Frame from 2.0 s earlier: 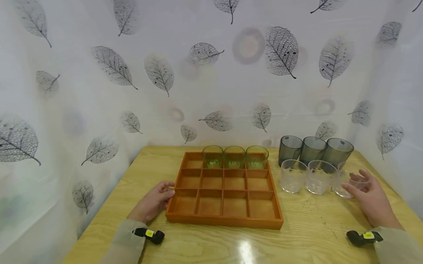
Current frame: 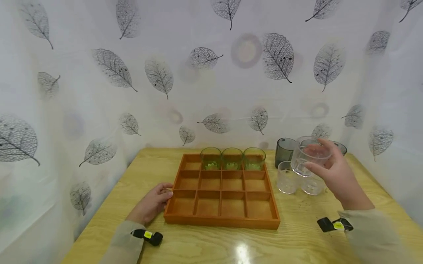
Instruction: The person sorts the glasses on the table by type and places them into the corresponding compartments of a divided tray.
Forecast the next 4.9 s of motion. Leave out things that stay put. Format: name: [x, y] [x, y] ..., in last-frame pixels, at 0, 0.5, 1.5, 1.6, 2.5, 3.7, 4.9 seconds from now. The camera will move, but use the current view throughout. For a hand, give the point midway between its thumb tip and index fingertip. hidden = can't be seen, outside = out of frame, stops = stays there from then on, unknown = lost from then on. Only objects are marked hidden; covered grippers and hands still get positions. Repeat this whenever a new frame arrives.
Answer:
clear glass: [309, 156] [276, 157] [217, 168] [215, 170] [210, 176] stops
right hand: [313, 150] [276, 149] [217, 163] [214, 165] [210, 172] [212, 168] [239, 151]

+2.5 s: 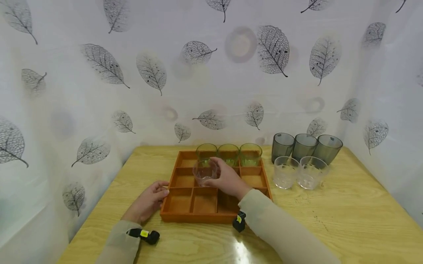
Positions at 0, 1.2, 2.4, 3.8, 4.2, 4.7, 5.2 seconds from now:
right hand: [206, 169] [208, 165] [235, 148] [325, 159] [322, 164] [318, 167] [315, 169]

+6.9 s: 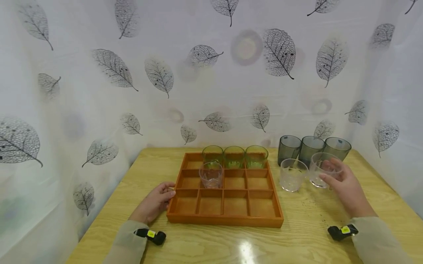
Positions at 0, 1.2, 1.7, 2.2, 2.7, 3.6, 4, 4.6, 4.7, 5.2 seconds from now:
clear glass: [325, 170] [298, 158] [270, 160] [247, 163] [239, 170] [236, 175] stops
right hand: [326, 166] [299, 152] [270, 154] [248, 159] [239, 165] [236, 172] [238, 172] [241, 166] [243, 164] [253, 159]

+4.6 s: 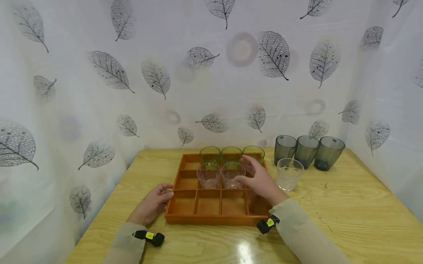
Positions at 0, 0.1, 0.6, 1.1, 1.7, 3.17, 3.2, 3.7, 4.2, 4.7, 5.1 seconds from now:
clear glass: [289, 174] [289, 174] [289, 174] [289, 174] [289, 174] [288, 174] [288, 174] [288, 174] [288, 173] [286, 170] [280, 167]
right hand: [238, 165] [240, 164] [249, 159] [266, 155] [288, 156] [292, 168] [292, 168] [291, 169] [290, 168] [288, 166] [282, 163]

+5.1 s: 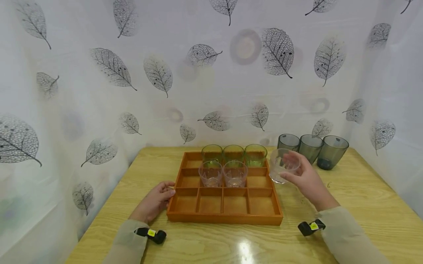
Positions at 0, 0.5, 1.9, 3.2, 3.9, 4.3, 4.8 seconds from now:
clear glass: [284, 166] [270, 166] [260, 174] stops
right hand: [285, 162] [272, 160] [262, 170] [277, 161] [294, 154] [311, 148] [333, 140]

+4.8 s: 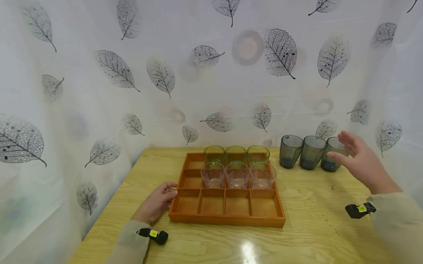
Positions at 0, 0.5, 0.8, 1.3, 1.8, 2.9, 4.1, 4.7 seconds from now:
dark gray glass: [334, 154] [334, 154] [334, 154] [336, 153] [336, 153] [342, 158] [320, 158] [288, 161]
right hand: [337, 142] [351, 138] [351, 141] [338, 149] [337, 152] [345, 154] [323, 153] [290, 155]

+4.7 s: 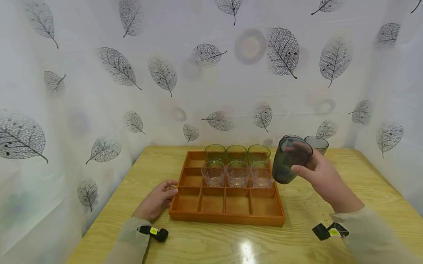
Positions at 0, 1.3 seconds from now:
dark gray glass: [291, 161] [237, 167]
right hand: [291, 155] [235, 163]

